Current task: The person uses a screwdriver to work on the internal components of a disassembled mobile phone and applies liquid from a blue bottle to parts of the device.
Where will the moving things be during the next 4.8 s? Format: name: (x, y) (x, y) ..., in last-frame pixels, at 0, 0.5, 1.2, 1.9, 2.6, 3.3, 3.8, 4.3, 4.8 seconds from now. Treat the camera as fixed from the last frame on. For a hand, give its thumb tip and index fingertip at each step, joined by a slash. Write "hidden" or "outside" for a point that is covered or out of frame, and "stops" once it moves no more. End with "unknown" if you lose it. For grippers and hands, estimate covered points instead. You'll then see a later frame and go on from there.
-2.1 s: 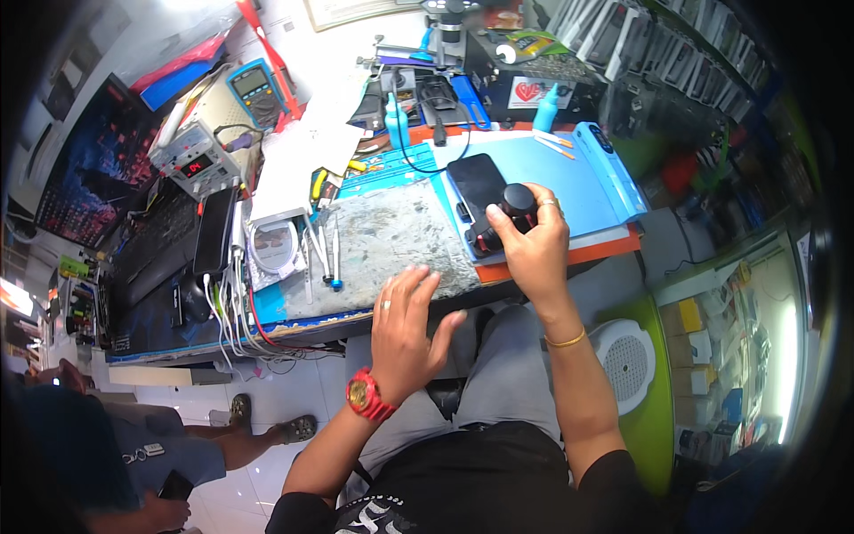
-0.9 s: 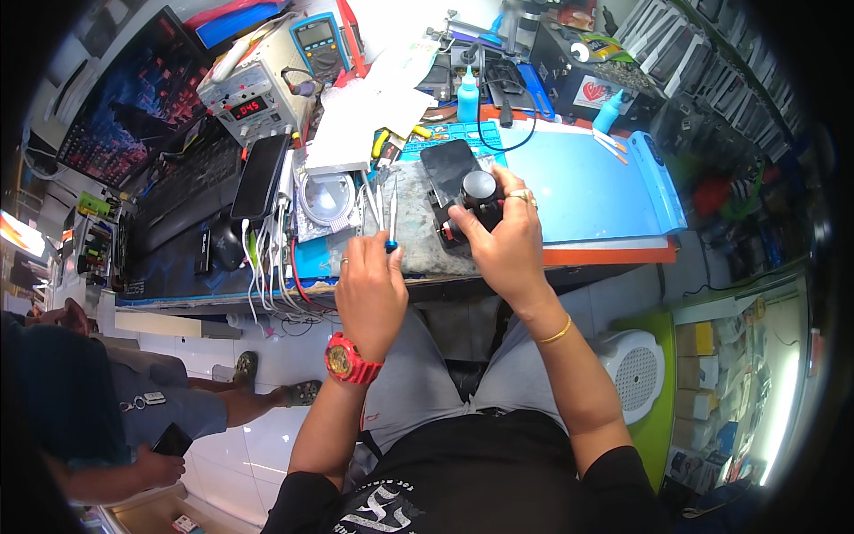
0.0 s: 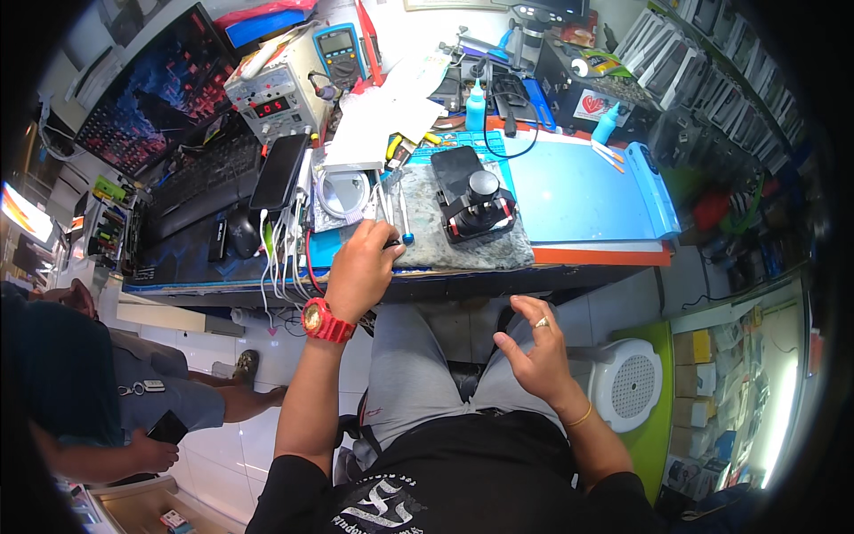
thin silver screwdriver with dark cap: (390, 216) (372, 231) (514, 212) (604, 204) (502, 274) (499, 268) (501, 270) (507, 275) (505, 265)
left hand: (401, 248)/(394, 240) (400, 263)/(396, 255) (431, 374)/(425, 352) (430, 372)/(418, 348) (476, 255)/(473, 243) (482, 249)/(481, 242) stops
right hand: (498, 337)/(514, 301) (484, 346)/(488, 319) (561, 282)/(550, 273) (605, 211)/(607, 206) (498, 280)/(497, 275) (496, 277)/(491, 272) (496, 276)/(492, 272) (511, 269)/(503, 271) (516, 266)/(509, 263)

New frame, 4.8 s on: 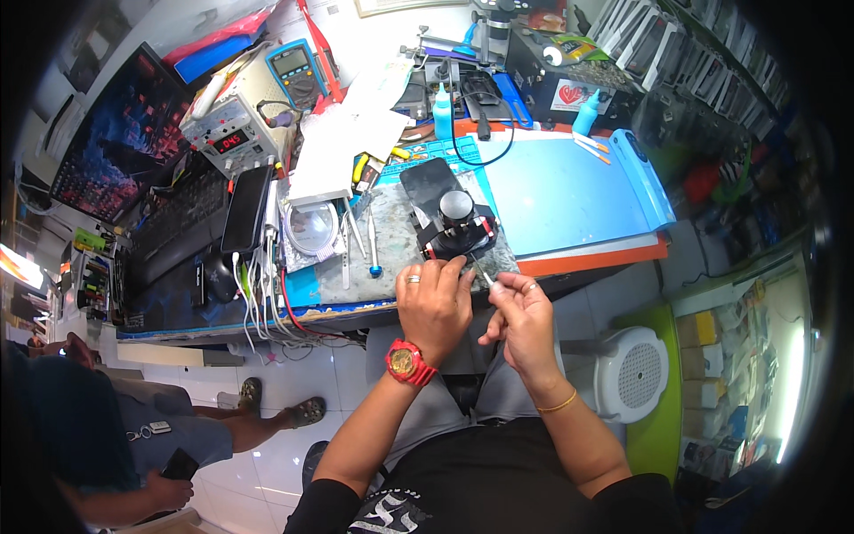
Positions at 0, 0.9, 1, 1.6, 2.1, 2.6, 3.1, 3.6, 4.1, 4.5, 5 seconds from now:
thin silver screwdriver with dark cap: (490, 283) (492, 282) (493, 287) (514, 271) (492, 259) (480, 255) (465, 260) (588, 117) (580, 70) (586, 72) (614, 196)
left hand: (468, 273)/(461, 259) (471, 271)/(462, 256) (471, 270)/(461, 256) (467, 270)/(460, 257) (470, 285)/(464, 261) (480, 437)/(471, 421) (431, 293)/(421, 277) (440, 279)/(418, 263) stops
right hand: (502, 281)/(496, 277) (501, 283)/(494, 279) (498, 284)/(492, 280) (497, 274)/(499, 268) (484, 259)/(489, 251) (476, 260)/(480, 254) (461, 266)/(474, 262) (580, 127)/(584, 129) (577, 78)/(578, 73) (580, 76)/(585, 75) (615, 200)/(618, 198)

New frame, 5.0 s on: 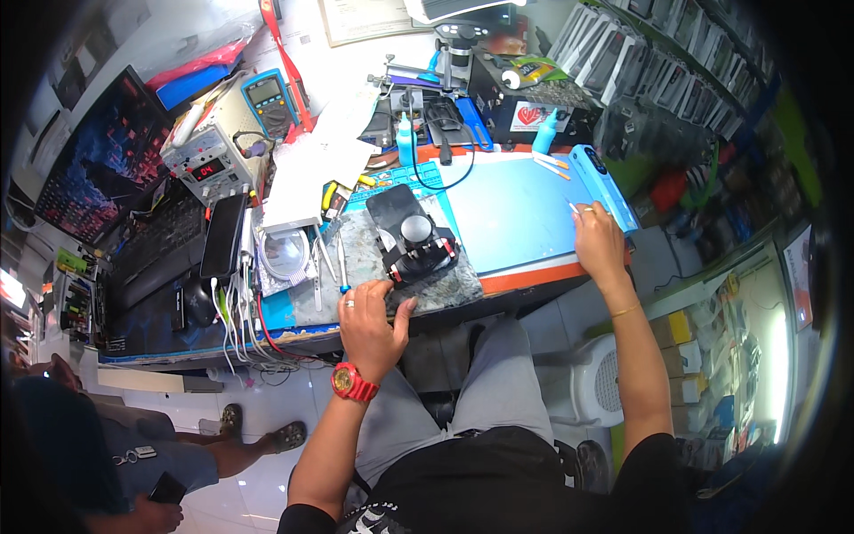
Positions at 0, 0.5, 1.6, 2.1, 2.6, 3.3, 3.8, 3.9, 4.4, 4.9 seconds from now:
blue squeeze bottle with needle tip: (404, 142) (404, 142) (404, 142) (404, 142) (404, 142) (404, 142) (404, 142) (404, 142) (381, 155) (376, 142)
left hand: (410, 302)/(389, 284) (411, 289)/(373, 250) (423, 413)/(415, 392) (398, 416)/(389, 395) (398, 414)/(388, 394) (398, 414)/(388, 393) (404, 407)/(392, 394) (409, 403)/(397, 389) (414, 400)/(401, 385) (405, 406)/(393, 390)
right hand: (576, 214)/(579, 211) (571, 214)/(578, 202) (468, 259)/(451, 231) (432, 233)/(424, 220) (421, 249)/(419, 215) (472, 169)/(481, 184) (428, 158)/(434, 124) (433, 156)/(441, 126) (414, 158)/(420, 132) (400, 160)/(414, 145)

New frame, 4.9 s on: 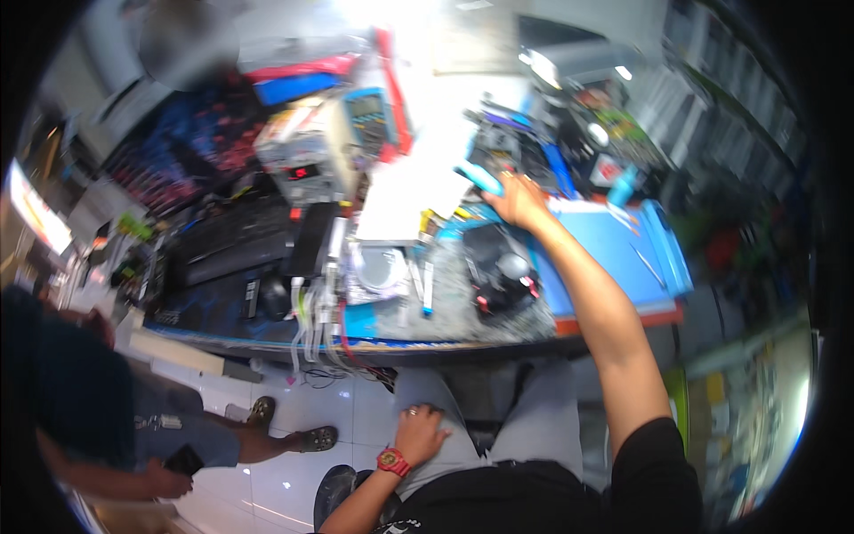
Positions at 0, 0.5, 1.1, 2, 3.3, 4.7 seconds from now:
blue squeeze bottle with needle tip: (482, 179) (622, 251) (623, 296) (563, 289) (565, 288) (573, 289)
left hand: (451, 430)/(442, 413) (485, 355)/(466, 314) (491, 321)/(478, 282) unknown
right hand: (490, 197)/(504, 184) (618, 264)/(615, 251) (649, 297)/(635, 290) (580, 285)/(564, 286) (579, 284)/(567, 286) (585, 283)/(572, 284)

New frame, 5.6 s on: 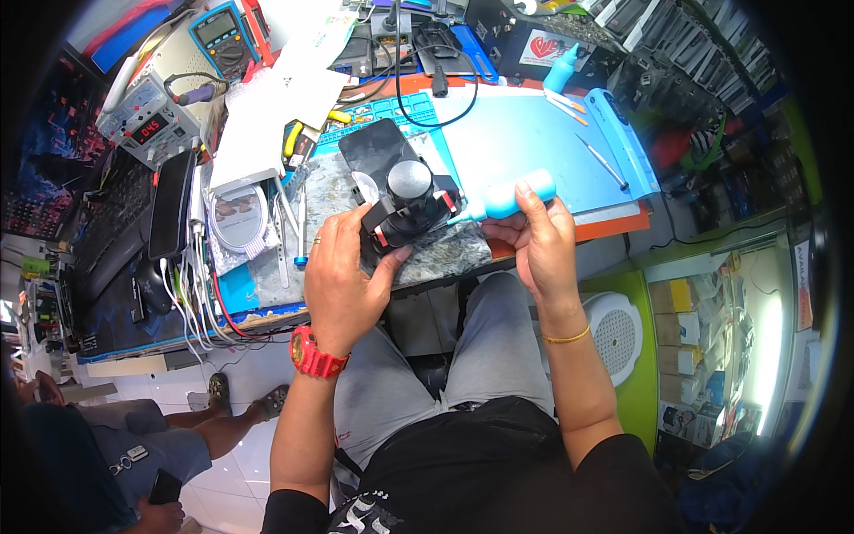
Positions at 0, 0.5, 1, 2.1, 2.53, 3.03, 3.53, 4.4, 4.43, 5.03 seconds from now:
blue squeeze bottle with needle tip: (515, 195) (517, 193) (523, 190) (547, 132) (549, 145) (555, 154) stops
right hand: (524, 184)/(510, 183) (528, 181)/(512, 183) (535, 178)/(518, 180) (532, 136)/(553, 108) (533, 159)/(566, 129) (431, 206)/(408, 186) (406, 209)/(411, 168) (410, 204)/(423, 173) (412, 205)/(423, 173) (416, 198)/(414, 176)

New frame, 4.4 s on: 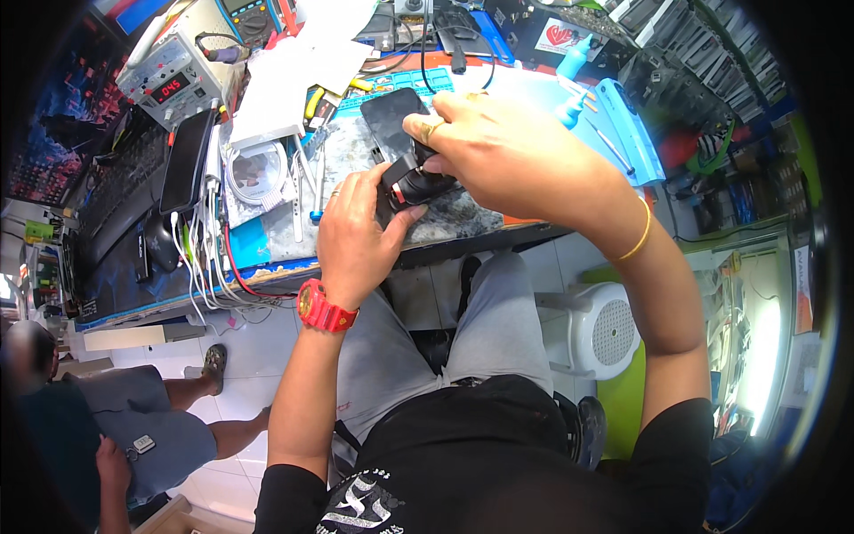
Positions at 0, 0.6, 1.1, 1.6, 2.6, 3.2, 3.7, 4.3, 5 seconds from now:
right hand: (430, 166)/(441, 137) (434, 158)/(433, 139) (432, 166)/(431, 137) (432, 170)/(433, 122) (449, 179)/(420, 137) (432, 166)/(426, 141) (423, 166)/(424, 129) (416, 165)/(441, 138) (424, 163)/(433, 126)

